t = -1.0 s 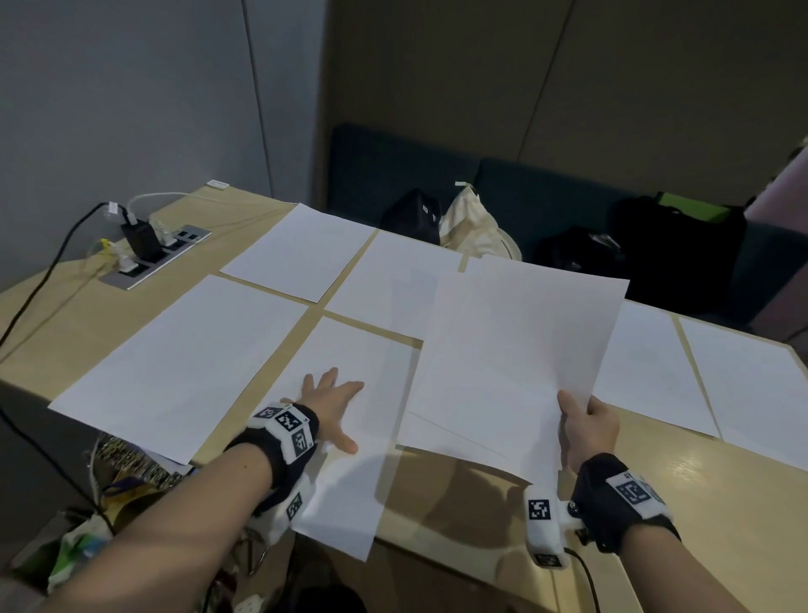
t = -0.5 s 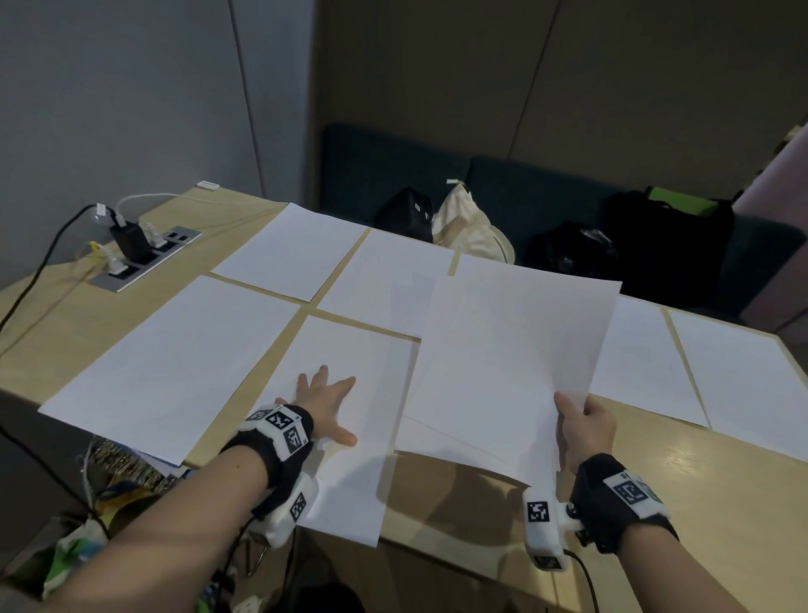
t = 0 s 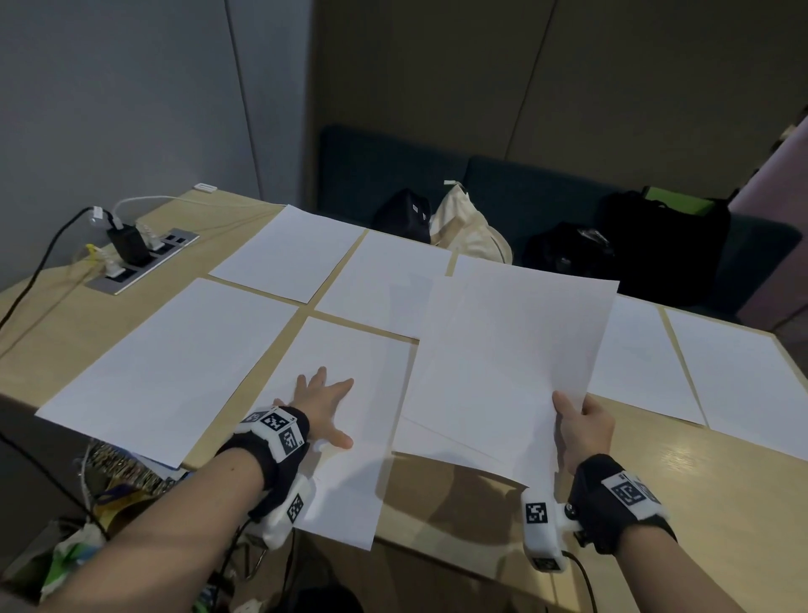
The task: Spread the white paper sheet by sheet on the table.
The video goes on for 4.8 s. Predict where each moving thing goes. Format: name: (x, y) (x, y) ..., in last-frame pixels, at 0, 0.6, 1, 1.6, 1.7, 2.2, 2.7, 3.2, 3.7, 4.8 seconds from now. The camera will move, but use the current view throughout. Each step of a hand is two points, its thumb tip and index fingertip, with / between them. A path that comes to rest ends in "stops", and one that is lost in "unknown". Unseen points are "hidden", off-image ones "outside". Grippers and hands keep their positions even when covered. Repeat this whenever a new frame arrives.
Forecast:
white paper sheet: hidden hidden (525, 393) (507, 470) (505, 472) (501, 468) stops
stack of white paper: (502, 369) (500, 373) (547, 383) (643, 390) (649, 391) (661, 396) (679, 415) (666, 414) (677, 425) (740, 482)
left hand: (350, 446)/(351, 379) (383, 382)/(369, 344) (454, 359)/(443, 349) (431, 419)/(447, 415) (432, 421)/(443, 414) (510, 494)/(504, 422) (511, 492)/(504, 420) (542, 444)/(510, 391) (600, 416)/(595, 407) (601, 453)/(594, 429)
right hand: (557, 396)/(558, 391) (555, 393)/(553, 390) (603, 405)/(597, 402) (689, 428)/(682, 424) (694, 429)/(686, 424) (705, 436)/(696, 432) (728, 459)/(718, 454) (719, 454)/(710, 449) (734, 455)/(742, 467) outside

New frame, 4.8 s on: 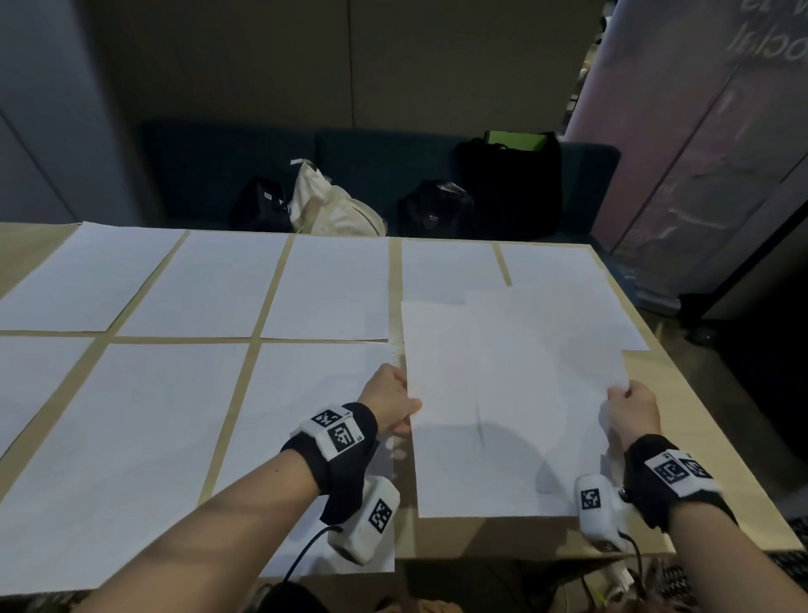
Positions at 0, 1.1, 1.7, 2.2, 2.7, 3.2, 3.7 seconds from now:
white paper sheet: (472, 404) (481, 448) stops
stack of white paper: (553, 386) (615, 443) (641, 450) (633, 448) stops
left hand: (417, 400)/(410, 379) (458, 492)/(470, 422) (441, 490)/(467, 419) (438, 491)/(466, 421) (440, 489)/(468, 419) (437, 488)/(465, 418) (436, 483)/(458, 417)
right hand: (619, 388)/(608, 393) (553, 418)/(568, 394) (583, 436)/(601, 407) (576, 437)/(594, 407) (577, 436)/(594, 406) (575, 435)/(594, 408) (572, 437)/(591, 413)

